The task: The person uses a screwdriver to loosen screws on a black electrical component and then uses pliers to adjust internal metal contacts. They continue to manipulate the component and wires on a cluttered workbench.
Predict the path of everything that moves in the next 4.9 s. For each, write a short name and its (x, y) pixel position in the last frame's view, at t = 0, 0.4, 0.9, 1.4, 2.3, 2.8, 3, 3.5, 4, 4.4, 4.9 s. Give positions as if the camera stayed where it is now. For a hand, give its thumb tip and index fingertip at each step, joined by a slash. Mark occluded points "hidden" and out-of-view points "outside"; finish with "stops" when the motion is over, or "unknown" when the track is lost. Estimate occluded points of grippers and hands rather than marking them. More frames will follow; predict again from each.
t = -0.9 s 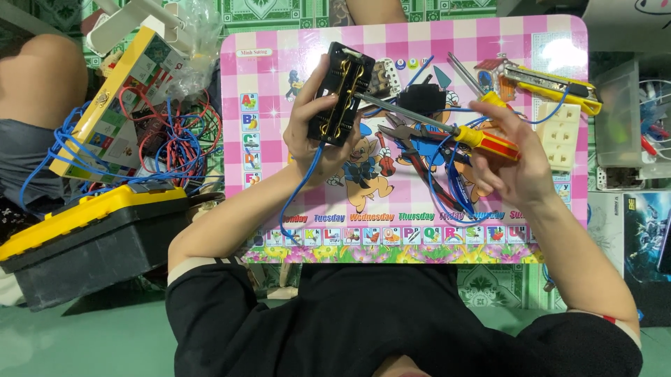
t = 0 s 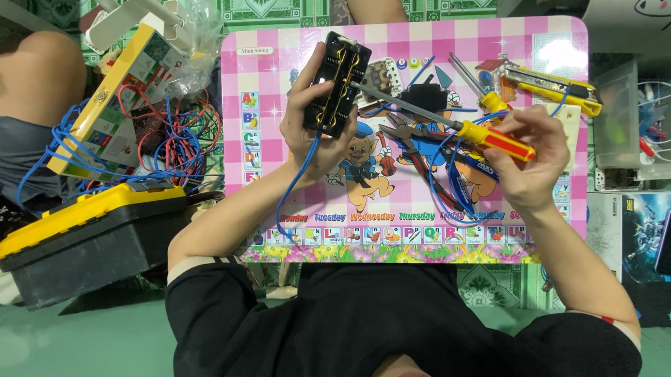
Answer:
black electrical socket with blue wire: (338, 85) (340, 86) (332, 80) (344, 89) (344, 88) (353, 94) (350, 92) (353, 93) stops
screwdriver with red and yellow handle: (454, 125) (445, 129) (436, 134) (447, 133) (448, 132) (451, 140) (444, 139) (440, 144) stops
left hand: (352, 108)/(330, 84) (356, 107)/(332, 83) (349, 103)/(325, 77) (358, 113)/(338, 89) (358, 111)/(338, 87) (366, 120)/(348, 91) (363, 115)/(344, 89) (366, 117)/(347, 92) stops
right hand: (489, 145)/(516, 118) (497, 130)/(474, 112) (462, 161)/(485, 144) (460, 156)/(467, 134) (463, 159)/(472, 122) (466, 155)/(466, 128) (474, 144)/(460, 149) (458, 159)/(450, 143) (449, 163)/(448, 145) (456, 162)/(446, 143) (454, 163)/(444, 139)

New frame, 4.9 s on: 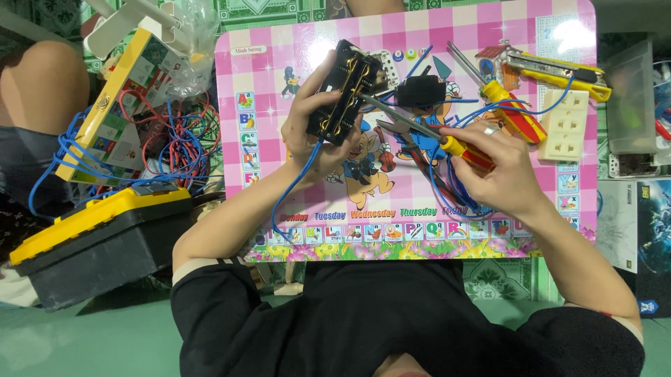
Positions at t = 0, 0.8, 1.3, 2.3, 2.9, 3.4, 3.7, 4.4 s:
black electrical socket with blue wire: (344, 92) (345, 89) (349, 91) (350, 88) (347, 88) (346, 87) (347, 89) (363, 101)
screwdriver with red and yellow handle: (436, 137) (447, 140) (442, 141) (447, 139) (444, 138) (440, 141) (441, 144) (456, 131)
left hand: (357, 113)/(338, 91) (359, 113)/(338, 87) (363, 114)/(342, 89) (364, 111)/(346, 83) (361, 111)/(342, 85) (360, 110)/(341, 83) (361, 111)/(342, 85) (369, 122)/(353, 93)
right hand: (455, 155)/(442, 131) (460, 155)/(454, 138) (454, 157)/(448, 140) (464, 150)/(451, 134) (451, 154)/(459, 133) (448, 160)/(448, 136) (447, 160)/(448, 135) (455, 152)/(466, 132)

